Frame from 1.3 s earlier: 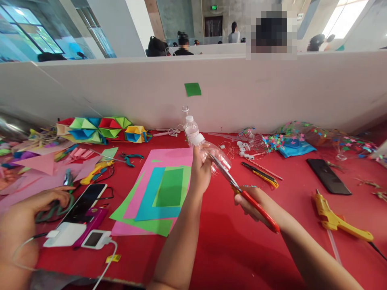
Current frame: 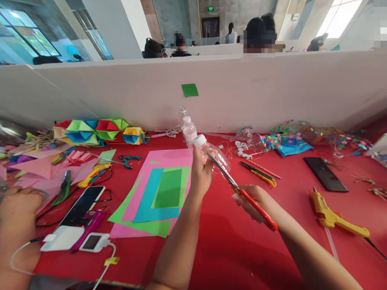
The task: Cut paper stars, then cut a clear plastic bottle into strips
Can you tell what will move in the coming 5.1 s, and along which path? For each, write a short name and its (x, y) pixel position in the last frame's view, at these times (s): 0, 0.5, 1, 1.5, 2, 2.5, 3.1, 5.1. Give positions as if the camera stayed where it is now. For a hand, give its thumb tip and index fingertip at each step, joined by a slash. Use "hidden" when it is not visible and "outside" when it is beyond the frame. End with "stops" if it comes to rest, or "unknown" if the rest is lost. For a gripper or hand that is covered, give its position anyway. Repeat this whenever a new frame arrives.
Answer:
red-handled scissors: (238, 189) (240, 188) (239, 189) (241, 188) (249, 177) (248, 179) (247, 189) (241, 192)
cut clear plastic bottle with white cap: (212, 156) (213, 156) (212, 156) (210, 155) (212, 154) (211, 154) (196, 152) (204, 152)
left hand: (215, 152)/(212, 148) (217, 154)/(213, 149) (214, 154)/(211, 148) (213, 153)/(208, 148) (218, 164)/(211, 147) (209, 156)/(209, 146) (198, 146)/(195, 145) (207, 147)/(200, 144)
right hand: (228, 199)/(241, 205) (231, 194)/(242, 206) (228, 198)/(242, 206) (232, 194)/(244, 206) (238, 183)/(247, 193) (238, 186)/(251, 195) (239, 203)/(253, 204) (231, 198)/(246, 207)

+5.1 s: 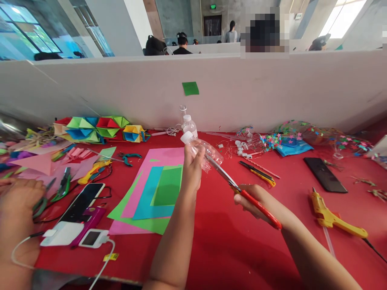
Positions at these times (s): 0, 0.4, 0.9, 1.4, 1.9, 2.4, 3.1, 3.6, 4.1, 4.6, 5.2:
red-handled scissors: (240, 191) (239, 191) (240, 190) (240, 189) (242, 189) (244, 189) (241, 188) (243, 187) (242, 186) (256, 170) (264, 165)
cut clear plastic bottle with white cap: (203, 151) (202, 151) (208, 153) (210, 154) (212, 153) (213, 154) (210, 154) (212, 154) (212, 153) (218, 156) (238, 162)
left hand: (206, 145)/(200, 142) (203, 144)/(198, 142) (208, 150)/(206, 144) (211, 152)/(209, 145) (214, 154)/(211, 147) (215, 155)/(213, 147) (212, 155)/(209, 145) (214, 155)/(212, 145) (215, 155)/(211, 145) (218, 156)/(217, 149) (229, 155)/(240, 154)
right hand: (230, 197)/(245, 206) (228, 199)/(246, 205) (230, 196)/(244, 205) (231, 196)/(244, 206) (231, 196)/(246, 205) (235, 194)/(246, 208) (230, 194)/(244, 206) (232, 194)/(245, 205) (230, 191)/(243, 202) (241, 180)/(252, 188) (252, 171)/(259, 179)

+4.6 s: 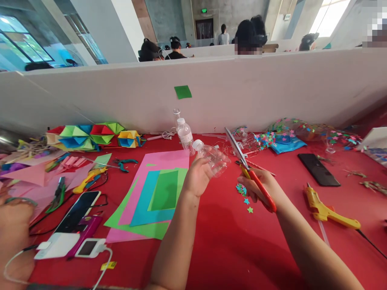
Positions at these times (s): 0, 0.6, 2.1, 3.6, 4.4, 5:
red-handled scissors: (249, 169) (256, 164) (250, 166) (254, 167) (240, 192) (239, 191)
cut clear plastic bottle with white cap: (211, 157) (231, 162) (220, 159) (217, 158) (189, 154) (196, 156)
left hand: (211, 157)/(210, 150) (222, 155)/(233, 154) (227, 162)/(217, 149) (223, 154)/(212, 148) (189, 146)/(187, 146) (196, 147)/(194, 146)
right hand: (235, 179)/(246, 187) (245, 170)/(253, 178) (240, 173)/(247, 178) (236, 174)/(243, 182) (230, 208)/(244, 206) (229, 204)/(243, 205)

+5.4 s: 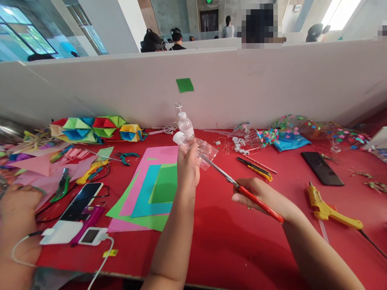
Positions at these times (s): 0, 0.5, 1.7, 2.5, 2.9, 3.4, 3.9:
cut clear plastic bottle with white cap: (197, 150) (197, 150) (199, 151) (196, 149) (197, 150) (205, 151) (204, 151)
left hand: (198, 142)/(195, 141) (197, 141)/(194, 141) (200, 141)/(196, 141) (197, 143)/(193, 141) (198, 142)/(194, 140) (206, 147)/(203, 143) (204, 147)/(202, 144)
right hand: (228, 201)/(241, 201) (228, 201)/(242, 201) (230, 199)/(242, 202) (225, 197)/(242, 204) (222, 194)/(240, 200) stops

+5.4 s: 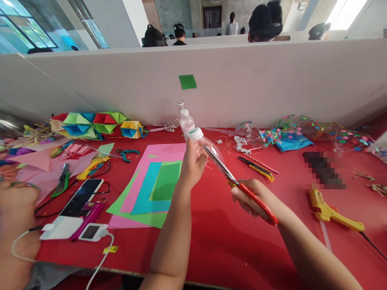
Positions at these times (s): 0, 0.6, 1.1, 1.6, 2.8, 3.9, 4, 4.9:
red-handled scissors: (238, 184) (241, 183) (239, 182) (244, 180) (252, 180) (242, 185) stops
cut clear plastic bottle with white cap: (207, 149) (208, 149) (208, 149) (211, 150) (196, 145) (193, 146) (191, 146) (199, 148)
left hand: (210, 148)/(206, 142) (209, 150)/(205, 140) (211, 150)/(208, 140) (215, 147)/(207, 137) (191, 141)/(192, 137) (193, 138)/(190, 138) (191, 138)/(189, 138) (198, 140)/(196, 139)
right hand: (227, 190)/(240, 203) (228, 188)/(240, 201) (226, 189)/(242, 199) (235, 188)/(246, 198) (242, 191)/(258, 196) (236, 203)/(246, 201) (236, 204)/(247, 202) (235, 199)/(250, 202)

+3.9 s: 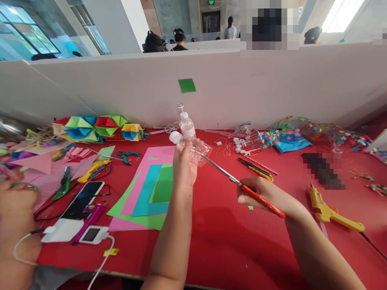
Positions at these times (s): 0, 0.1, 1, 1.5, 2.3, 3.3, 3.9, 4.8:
cut clear plastic bottle with white cap: (192, 148) (191, 148) (198, 150) (200, 150) (194, 147) (206, 150) (204, 149) (207, 149)
left hand: (192, 140)/(190, 140) (190, 140)/(188, 140) (197, 142)/(195, 141) (201, 142)/(197, 141) (195, 141)/(191, 139) (206, 145)/(203, 140) (205, 145)/(201, 141) (210, 148)/(207, 140)
right hand: (235, 203)/(245, 201) (235, 205)/(246, 202) (234, 199)/(249, 202) (232, 199)/(246, 202) (227, 199)/(244, 205) (228, 193)/(242, 205) stops

